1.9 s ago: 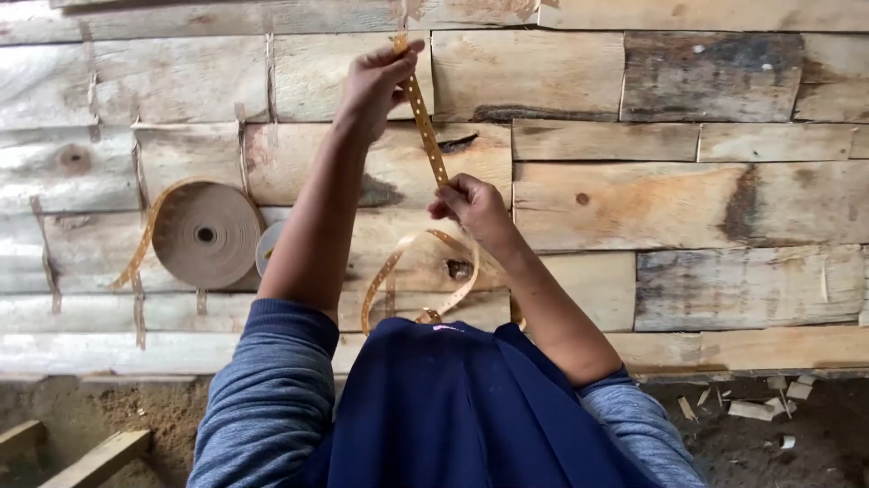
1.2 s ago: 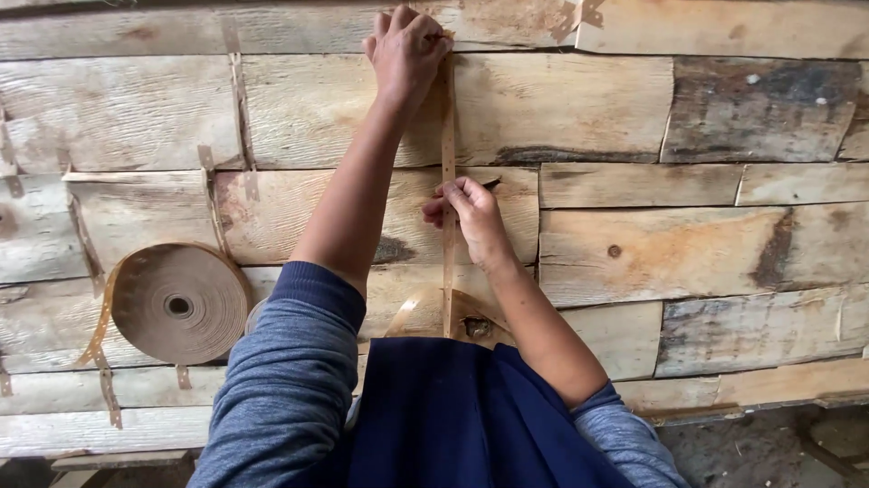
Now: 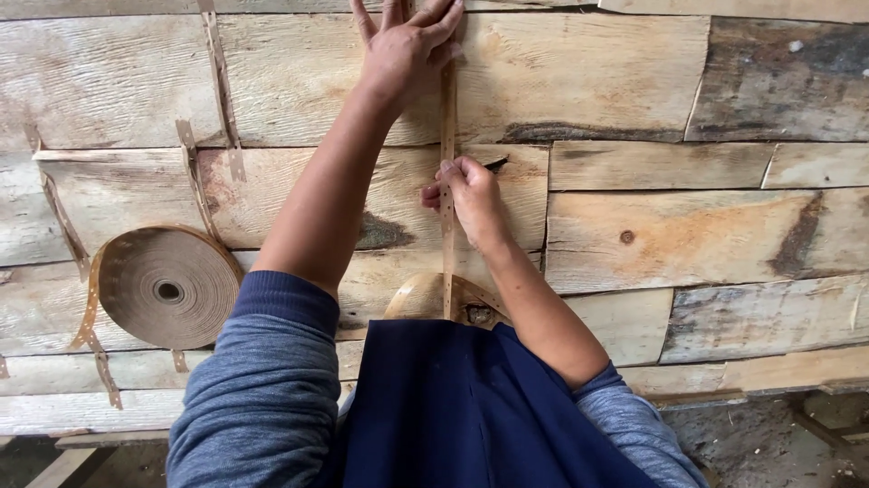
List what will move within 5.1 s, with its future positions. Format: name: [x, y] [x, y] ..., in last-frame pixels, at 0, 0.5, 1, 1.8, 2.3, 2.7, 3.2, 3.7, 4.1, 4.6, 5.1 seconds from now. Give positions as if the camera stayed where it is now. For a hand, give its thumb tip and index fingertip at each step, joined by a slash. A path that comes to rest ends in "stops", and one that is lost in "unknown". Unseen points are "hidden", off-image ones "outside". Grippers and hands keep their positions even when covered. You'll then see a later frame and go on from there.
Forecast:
perforated brown paper tape strip: [447, 163] [448, 161] [448, 177] [449, 194] [453, 214] [455, 229] [497, 194] [473, 151] [473, 143] [475, 157] [481, 197]
left hand: [454, 49]/[462, 5] [456, 80]/[472, 55] [454, 107]/[475, 43] [447, 121]/[480, 78] [461, 155]/[476, 83] [456, 169]/[476, 84] [461, 165]/[464, 69] [460, 163]/[464, 70] [456, 161]/[465, 67] [465, 165]/[456, 59] [457, 162]/[451, 54]
right hand: [443, 167]/[438, 177] [444, 164]/[438, 175] [444, 161]/[438, 174] [444, 160]/[436, 175] [443, 163]/[439, 178] [447, 173]/[440, 186] [542, 17]/[570, 8] [448, 2]/outside outside [442, 39]/outside [454, 108]/[489, 69]

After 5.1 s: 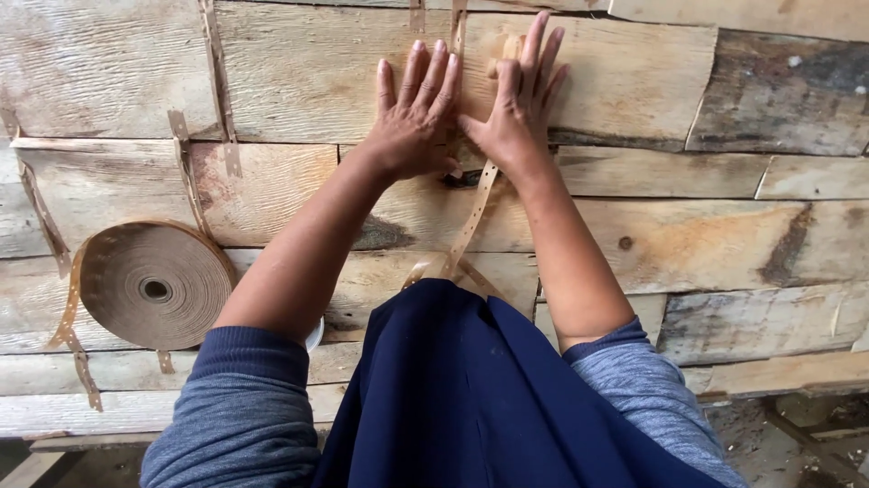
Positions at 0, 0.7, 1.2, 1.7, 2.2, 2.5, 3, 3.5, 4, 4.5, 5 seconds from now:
perforated brown paper tape strip: [479, 203] [464, 250] [498, 258] [511, 221] [536, 217] [544, 281] [508, 413] [326, 334] [311, 286] [298, 298] outside
clear plastic tub with yellow sponge: [315, 333] [315, 333] [315, 333] [315, 333] [315, 333] [315, 333] [315, 333] [315, 333] [315, 333] [295, 289] [325, 295]
left hand: [456, 168]/[456, 60] [411, 127]/[438, 39] [468, 121]/[512, 95] [537, 83]/[535, 29] [540, 82]/[539, 19] [620, 183]/[607, 191] [446, 417]/[449, 418] [292, 408]/[308, 411] [262, 362]/[277, 378] [258, 360]/[267, 369] outside
right hand: [455, 113]/[492, 76] [446, 206]/[473, 193] [534, 286]/[540, 276] [517, 266]/[516, 246] [531, 271]/[530, 251] [553, 323]/[559, 296] [591, 430]/[608, 404] [380, 269]/[379, 244] [396, 170]/[455, 148] [316, 327]/[271, 309] [321, 333]/[296, 309]

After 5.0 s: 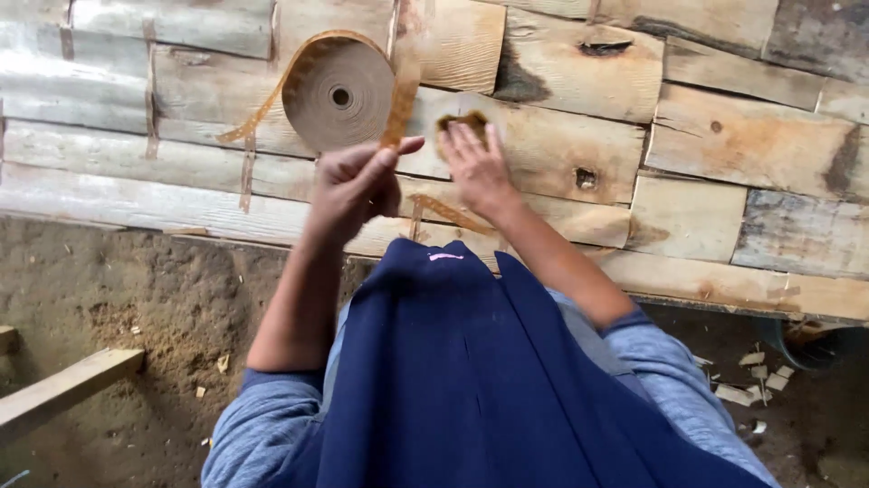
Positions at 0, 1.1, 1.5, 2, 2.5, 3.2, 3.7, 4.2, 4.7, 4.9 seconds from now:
perforated brown paper tape strip: [398, 115] [502, 103] [505, 70] [498, 71] [495, 76] [492, 89] [493, 95] [491, 99] [490, 106] [495, 122]
clear plastic tub with yellow sponge: [463, 130] [574, 135] stops
left hand: [391, 153]/[411, 152] [502, 47]/[505, 41] [504, 12]/outside [507, 2]/outside outside [508, 37]/[513, 6] [509, 45]/[516, 22] [503, 69]/[512, 40] [496, 108]/[512, 40] [496, 103]/[513, 38]
right hand: [448, 171]/[440, 133] [499, 126]/[490, 146] [494, 119]/[486, 132] [490, 107]/[481, 116] stops

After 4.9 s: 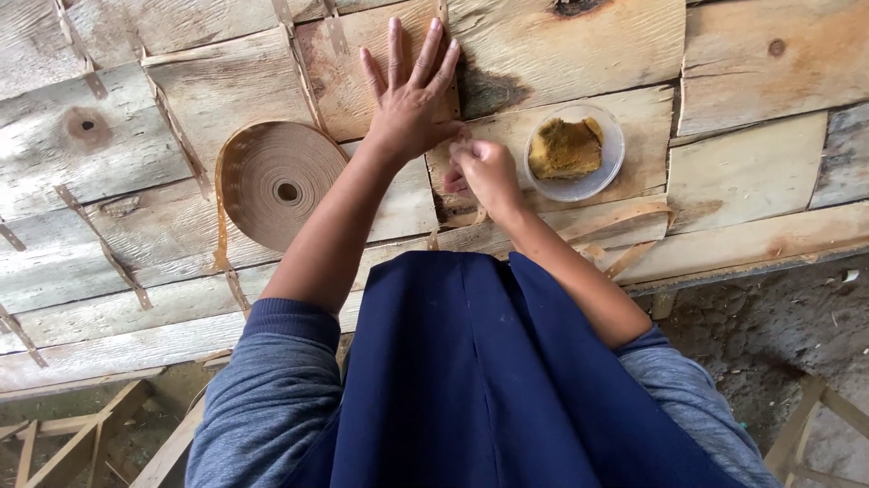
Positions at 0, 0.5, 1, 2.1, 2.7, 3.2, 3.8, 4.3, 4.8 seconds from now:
perforated brown paper tape strip: [468, 169] [465, 172] [470, 135] [475, 95] [491, 127] [482, 155] [500, 123] [497, 139] [447, 91]
left hand: [464, 133]/[458, 43] [470, 142]/[457, 44] [444, 134]/[448, 35] [448, 123]/[445, 34] [465, 138]/[434, 31] [469, 139]/[441, 29] [464, 140]/[447, 34] [462, 139]/[443, 34] [418, 116]/[435, 31]
right hand: [452, 148]/[446, 164] [449, 147]/[453, 172] [465, 34]/[497, 16] outside [457, 73]/[487, 5] [455, 113]/[465, 14] [497, 9]/[482, 1] [432, 18]/outside outside

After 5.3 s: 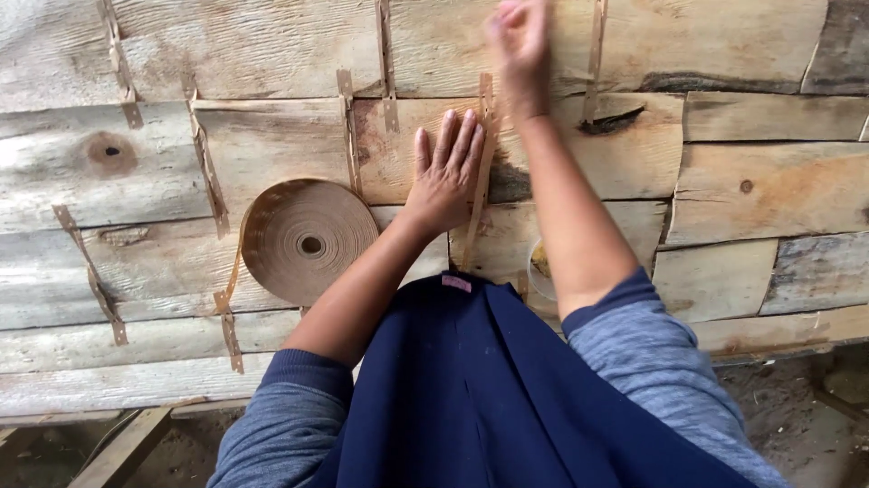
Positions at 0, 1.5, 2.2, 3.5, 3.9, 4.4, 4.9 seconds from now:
perforated brown paper tape strip: [481, 190] [486, 274] [599, 259] [566, 274] [558, 263] [622, 300] [605, 280]
left hand: [468, 190]/[480, 130] [517, 149]/[513, 105] [562, 151]/[560, 105] [483, 156]/[478, 111] [496, 98]/[473, 54] [598, 293]/[609, 251] [526, 313]/[515, 330]
right hand: [492, 17]/[506, 22] [505, 227]/[528, 235] [645, 265]/[663, 273] [582, 298]/[590, 291] [579, 294]/[585, 285] [653, 322]/[647, 271] [706, 245]/[700, 231]

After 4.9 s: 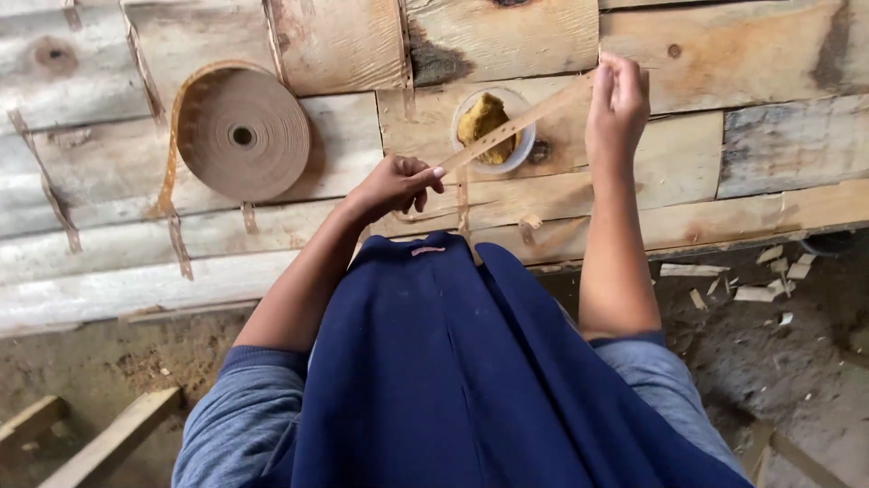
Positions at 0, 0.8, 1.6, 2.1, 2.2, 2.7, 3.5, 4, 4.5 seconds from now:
perforated brown paper tape strip: [516, 125] [508, 94] [378, 164] [402, 191] [393, 201] [390, 176] [389, 165] stops
clear plastic tub with yellow sponge: [492, 129] [476, 119] [485, 131] [492, 131] stops
left hand: [444, 170]/[439, 195] [467, 143]/[473, 162] [377, 205]/[408, 185] [365, 206]/[424, 185] [358, 161]/[401, 149] [369, 103]/[367, 101] [367, 78]/[364, 77] [354, 77]/[353, 67] [358, 73]/[358, 64]
right hand: [606, 69]/[601, 59] [480, 184]/[466, 129] [482, 175]/[457, 137] [391, 210]/[397, 229] [387, 225]/[404, 241] [399, 223]/[402, 234] [385, 204]/[385, 214] stops

